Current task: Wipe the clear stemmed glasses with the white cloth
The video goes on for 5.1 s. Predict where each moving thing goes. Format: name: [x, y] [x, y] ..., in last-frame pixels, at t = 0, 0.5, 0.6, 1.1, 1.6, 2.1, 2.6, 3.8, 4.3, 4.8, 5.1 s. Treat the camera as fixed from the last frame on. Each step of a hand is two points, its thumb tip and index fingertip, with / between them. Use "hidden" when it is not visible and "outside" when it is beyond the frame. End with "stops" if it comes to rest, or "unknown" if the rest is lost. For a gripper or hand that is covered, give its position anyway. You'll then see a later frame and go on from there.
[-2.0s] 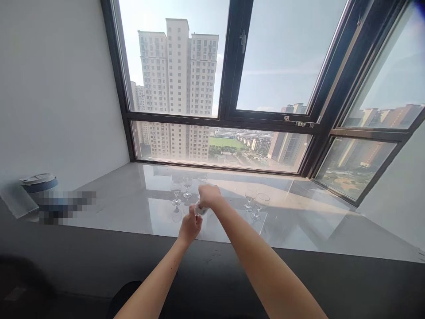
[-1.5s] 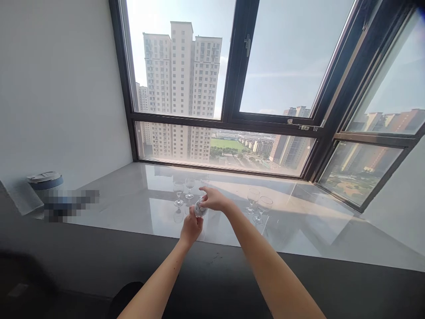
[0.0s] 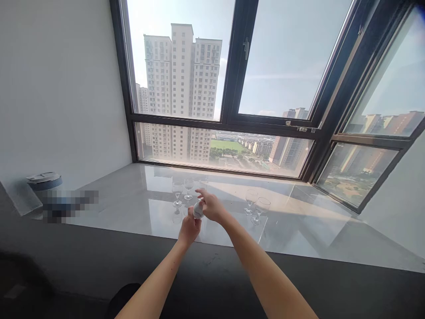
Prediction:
white cloth: [199, 209] [218, 193] [214, 201] [202, 218] [205, 217] [206, 216] [201, 220] [206, 216] [207, 216] [204, 215] [201, 223]
clear stemmed glass: [197, 212] [194, 212] [194, 213] [194, 214] [193, 214] [198, 212] [177, 200] [240, 202] [242, 204] stops
left hand: [197, 218]/[196, 209] [196, 216]/[195, 209] [198, 216]/[195, 209] [198, 213]/[196, 213] [195, 212]/[194, 211] [202, 205]/[198, 205] [189, 200]/[186, 201] [206, 222]/[205, 214] [206, 222]/[205, 215] [208, 226]/[205, 210] [187, 210]/[185, 201]
right hand: [202, 203]/[196, 191] [232, 187]/[230, 179] [227, 193]/[225, 187] [204, 217]/[205, 206] [211, 221]/[211, 208] [205, 215]/[207, 209] [206, 215]/[210, 206] [236, 201]/[248, 193] [239, 202]/[245, 189] [204, 214]/[203, 206] [206, 225]/[207, 214]

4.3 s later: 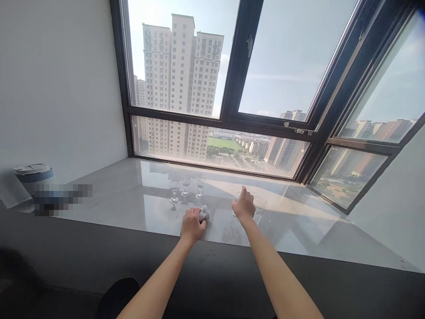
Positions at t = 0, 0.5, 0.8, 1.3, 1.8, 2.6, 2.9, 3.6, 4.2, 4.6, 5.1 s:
white cloth: [204, 214] [201, 213] [198, 220] [201, 220] [209, 219] [211, 200] [205, 199] [204, 200] [204, 199] [204, 200] [200, 201]
clear stemmed glass: [174, 195] [174, 195] [174, 195] [176, 186] [187, 202] [196, 208] stops
left hand: [203, 219]/[202, 212] [205, 224]/[202, 207] [184, 207]/[182, 198] [184, 187]/[173, 181] [195, 205]/[186, 196] [195, 216]/[195, 203] stops
right hand: [236, 200]/[243, 188] [201, 211]/[200, 204] [203, 223]/[204, 212] [206, 225]/[205, 212] [216, 222]/[213, 210] [215, 204]/[216, 192] [210, 202]/[207, 184] [208, 200]/[206, 187] [208, 201]/[203, 190] [210, 204]/[203, 193] [198, 198]/[197, 190]

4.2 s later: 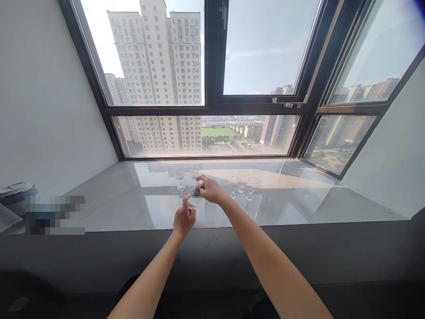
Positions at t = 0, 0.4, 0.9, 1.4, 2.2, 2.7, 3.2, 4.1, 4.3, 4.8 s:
white cloth: [197, 190] [197, 190] [193, 192] [187, 201] [198, 174] [196, 202] [196, 200] [194, 198] [190, 204] [190, 204]
clear stemmed glass: [194, 197] [195, 197] [192, 197] [188, 203] [193, 199] [188, 198] [182, 197] [171, 196] [178, 191] [205, 191]
left hand: [192, 208]/[190, 196] [192, 209]/[192, 197] [191, 207]/[188, 197] [190, 208]/[188, 197] [191, 208]/[190, 199] [193, 196]/[185, 193] unknown
right hand: [202, 191]/[195, 181] [204, 194]/[196, 184] [190, 190]/[189, 182] [185, 194]/[185, 185] [210, 170]/[207, 166] [202, 198]/[200, 195] [198, 212]/[196, 206] [194, 199]/[196, 195] [192, 196]/[196, 187] [200, 190]/[206, 178]

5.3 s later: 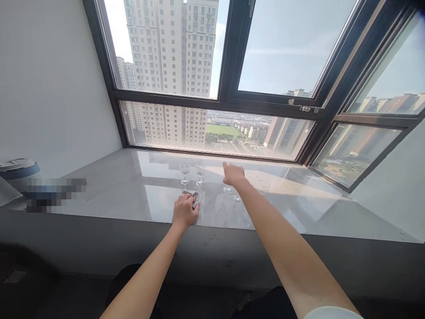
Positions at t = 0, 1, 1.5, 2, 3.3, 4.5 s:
white cloth: [194, 198] [195, 208] [209, 207] [211, 207] [201, 193] [205, 187]
clear stemmed glass: [185, 174] [185, 174] [185, 172] [182, 179] [193, 196] [194, 195]
left hand: [199, 205]/[196, 205] [188, 202]/[186, 189] [193, 173]/[176, 165] [190, 177]/[182, 173] [191, 204]/[191, 193] [192, 205]/[193, 194]
right hand: [227, 179]/[224, 168] [193, 207]/[194, 197] [212, 211]/[210, 201] [212, 210]/[211, 201] [203, 188]/[201, 185] [211, 194]/[202, 175]

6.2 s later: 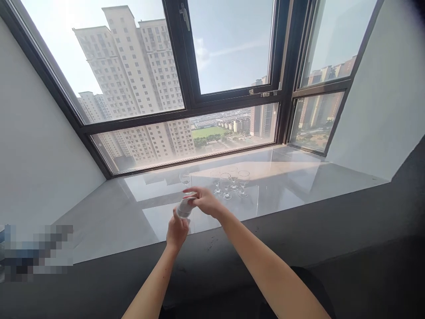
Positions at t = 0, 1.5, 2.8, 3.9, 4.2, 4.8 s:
white cloth: [185, 206] [189, 218] [181, 202] [185, 203] [203, 213] [206, 216]
clear stemmed glass: [183, 213] [165, 200] [231, 190] [258, 185] stops
left hand: [183, 217]/[180, 208] [177, 201]/[174, 202] [193, 211]/[186, 201] [187, 215]/[189, 213] [202, 212]/[206, 213] [191, 182]/[177, 179]
right hand: [189, 203]/[182, 193] [187, 218]/[187, 215] [223, 193]/[233, 179] [234, 201]/[234, 189] [204, 219]/[200, 202] [214, 215]/[209, 208]

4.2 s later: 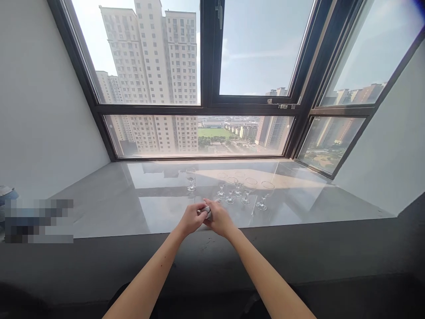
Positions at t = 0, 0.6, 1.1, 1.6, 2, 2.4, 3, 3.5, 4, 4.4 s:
white cloth: [206, 213] [208, 216] [208, 215] [210, 213] [211, 210] [211, 210] [213, 207] [213, 207] [219, 238] [220, 269]
clear stemmed glass: [191, 181] [190, 181] [191, 186] [183, 199] [188, 198] stops
left hand: [205, 211]/[209, 213] [197, 179]/[183, 173] [195, 188]/[189, 184] [187, 206]/[184, 202] [188, 207]/[185, 201] [188, 207]/[185, 201] [190, 208]/[187, 207] [191, 210]/[188, 214] stops
right hand: [205, 219]/[205, 201] [216, 217]/[211, 208] [216, 216]/[211, 207] [218, 212]/[218, 201] [216, 210]/[224, 196] [216, 211]/[223, 194] [216, 209]/[224, 194] [216, 208]/[224, 195] [225, 240]/[230, 217] [223, 267]/[234, 240]

